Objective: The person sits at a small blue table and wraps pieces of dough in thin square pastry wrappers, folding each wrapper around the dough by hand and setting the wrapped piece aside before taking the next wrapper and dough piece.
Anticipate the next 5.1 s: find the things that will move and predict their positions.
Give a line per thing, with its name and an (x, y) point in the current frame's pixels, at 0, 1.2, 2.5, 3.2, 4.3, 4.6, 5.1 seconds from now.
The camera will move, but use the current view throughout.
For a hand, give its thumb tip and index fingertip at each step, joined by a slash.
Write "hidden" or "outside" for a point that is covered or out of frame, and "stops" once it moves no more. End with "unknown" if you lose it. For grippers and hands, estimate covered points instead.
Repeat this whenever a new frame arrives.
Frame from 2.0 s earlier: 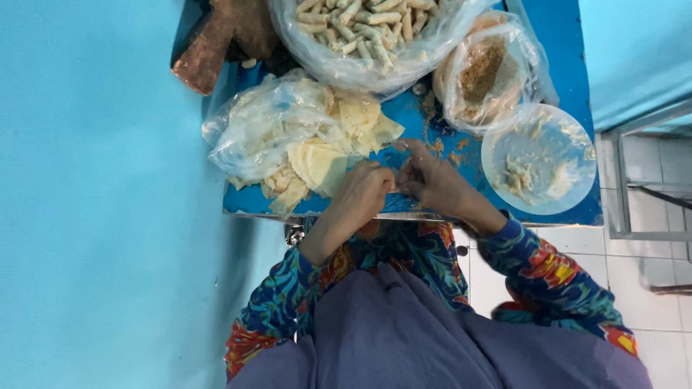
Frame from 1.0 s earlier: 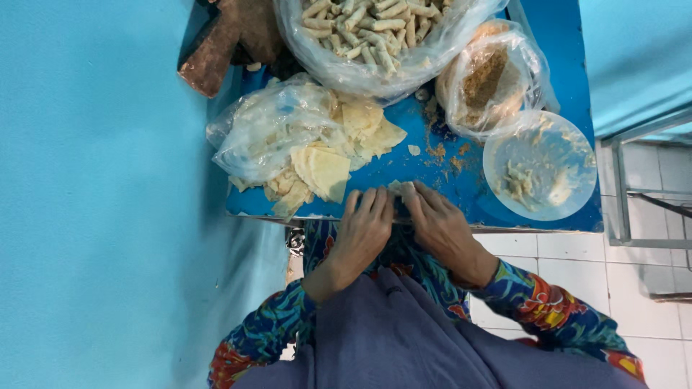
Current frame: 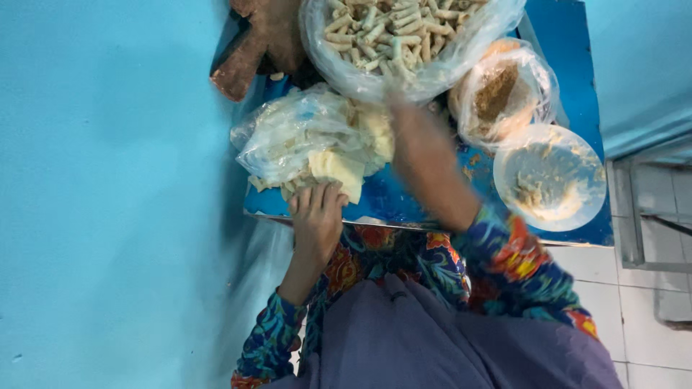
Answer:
thin pastry wrapper: (337, 173) (402, 197) (406, 193) (406, 199) (407, 199) (403, 199) (408, 198)
left hand: (345, 195)/(338, 184) (355, 201)/(349, 189) (401, 221)/(399, 206) (390, 223)/(397, 212) stops
right hand: (402, 125)/(392, 89) (434, 216)/(412, 171) (445, 173)/(442, 162) (431, 196)/(412, 175) (429, 188)/(413, 168) (408, 198)/(399, 186) (441, 187)/(428, 173)

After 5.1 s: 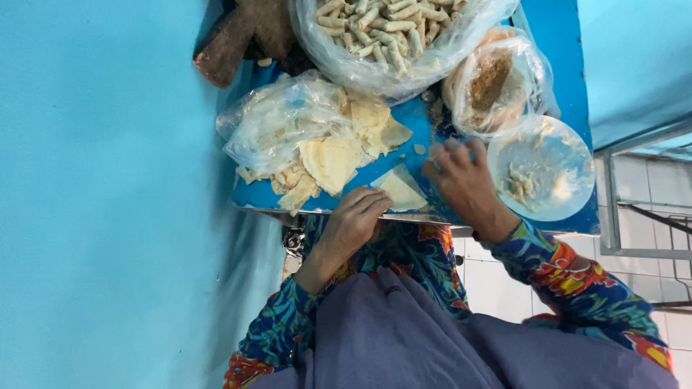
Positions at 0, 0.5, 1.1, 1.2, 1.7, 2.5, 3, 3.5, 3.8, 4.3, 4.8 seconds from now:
left hand: (379, 211)/(389, 202) (378, 209)/(386, 201) (384, 209)/(382, 200) (386, 209)/(383, 201) (386, 208)/(382, 202) (383, 215)/(387, 205) (388, 215)/(391, 203) (379, 204)/(372, 188) (387, 212)/(389, 201) (383, 207)/(388, 199) (385, 185)/(383, 190)
right hand: (433, 179)/(419, 164) (441, 165)/(427, 152) (462, 93)/(467, 52) (467, 89)/(477, 51) (397, 207)/(390, 195) (425, 221)/(408, 203) (405, 225)/(408, 184) (409, 215)/(394, 186) (407, 209)/(395, 176) (416, 207)/(398, 160) (397, 196)/(388, 143)

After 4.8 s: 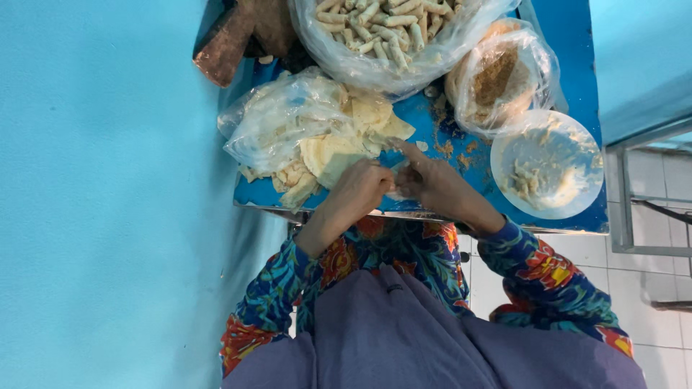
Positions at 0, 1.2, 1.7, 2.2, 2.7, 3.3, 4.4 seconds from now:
left hand: (389, 182)/(387, 187) (396, 192)/(380, 150) (392, 204)/(389, 194) (393, 204)/(394, 203) (384, 196)/(377, 185) (387, 190)/(380, 188) (392, 200)/(396, 188)
right hand: (400, 193)/(391, 140) (422, 191)/(404, 151) (449, 115)/(481, 76) (502, 55)/(510, 33) (466, 101)/(472, 47) (409, 177)/(419, 155) (421, 189)/(423, 168)

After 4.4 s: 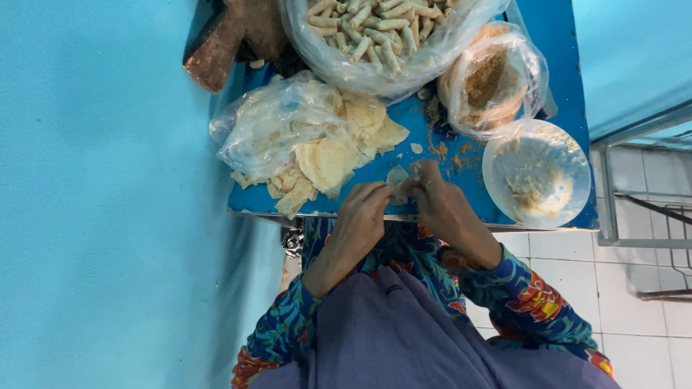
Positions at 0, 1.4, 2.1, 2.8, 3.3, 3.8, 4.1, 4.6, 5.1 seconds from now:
thin pastry wrapper: (325, 163) (325, 163) (325, 163) (325, 163) (328, 163) (381, 194) (401, 202) (399, 203) (395, 201)
left hand: (387, 202)/(390, 190) (388, 178)/(382, 178) (381, 204)/(388, 193) (320, 180)/(318, 162) (318, 162)/(314, 143) (373, 216)/(371, 195) (388, 223)/(388, 208) stops
right hand: (415, 191)/(416, 169) (402, 181)/(404, 153) (409, 197)/(409, 169) (433, 143)/(432, 128) (335, 185)/(334, 145) (411, 208)/(393, 172) (421, 208)/(407, 173) (414, 214)/(393, 178) (412, 201)/(401, 178)

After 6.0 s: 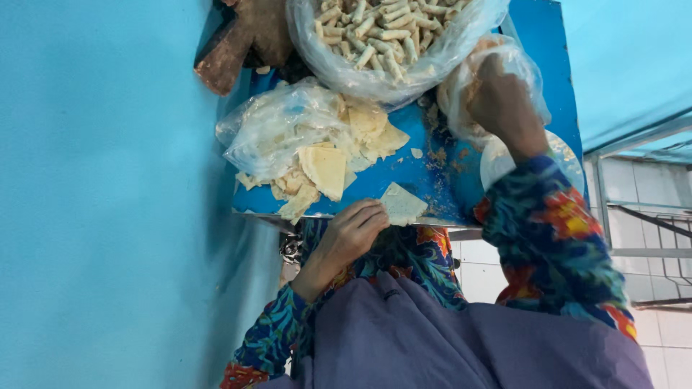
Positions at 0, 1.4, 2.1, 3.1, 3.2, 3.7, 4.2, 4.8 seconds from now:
thin pastry wrapper: (401, 204) (398, 205) (391, 197) (393, 196) (392, 195) (391, 198) (390, 198) (420, 39)
left hand: (385, 224)/(385, 217) (384, 235)/(392, 222) (388, 225)/(391, 214) (381, 218)/(387, 207) (380, 214)/(386, 205) (382, 218)/(387, 203) (393, 202)/(379, 169) (318, 192)/(313, 179)
right hand: (464, 78)/(480, 56) (417, 210)/(416, 191) (410, 218)/(400, 196) (408, 215)/(400, 196) (410, 217)/(398, 196) (411, 217)/(397, 197) (402, 203)/(391, 171) (434, 100)/(439, 64)

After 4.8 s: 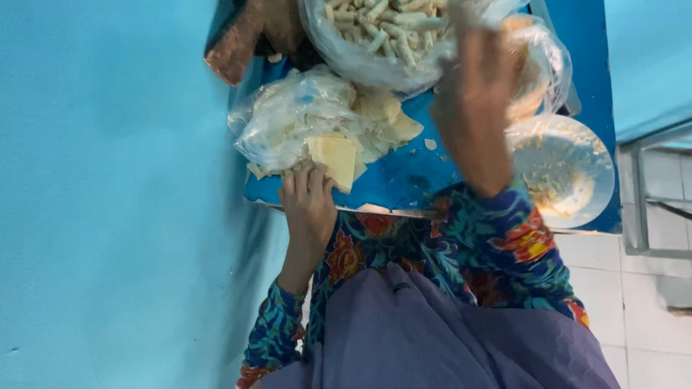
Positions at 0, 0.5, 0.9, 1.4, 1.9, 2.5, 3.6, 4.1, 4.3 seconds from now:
thin pastry wrapper: (335, 160) (338, 152) (384, 150) (405, 196) stops
left hand: (331, 182)/(326, 169) (338, 172)/(327, 165) (331, 175)/(324, 166) (392, 215)/(388, 204) (389, 209)/(387, 204) (393, 214)/(390, 202) (389, 215)/(388, 203) stops
right hand: (451, 89)/(457, 50) (354, 167)/(355, 136) (411, 164)/(405, 142) (447, 194)/(412, 173) (422, 191)/(412, 141) (418, 190)/(380, 161) (433, 183)/(402, 181) (416, 193)/(403, 166) (418, 201)/(394, 181)

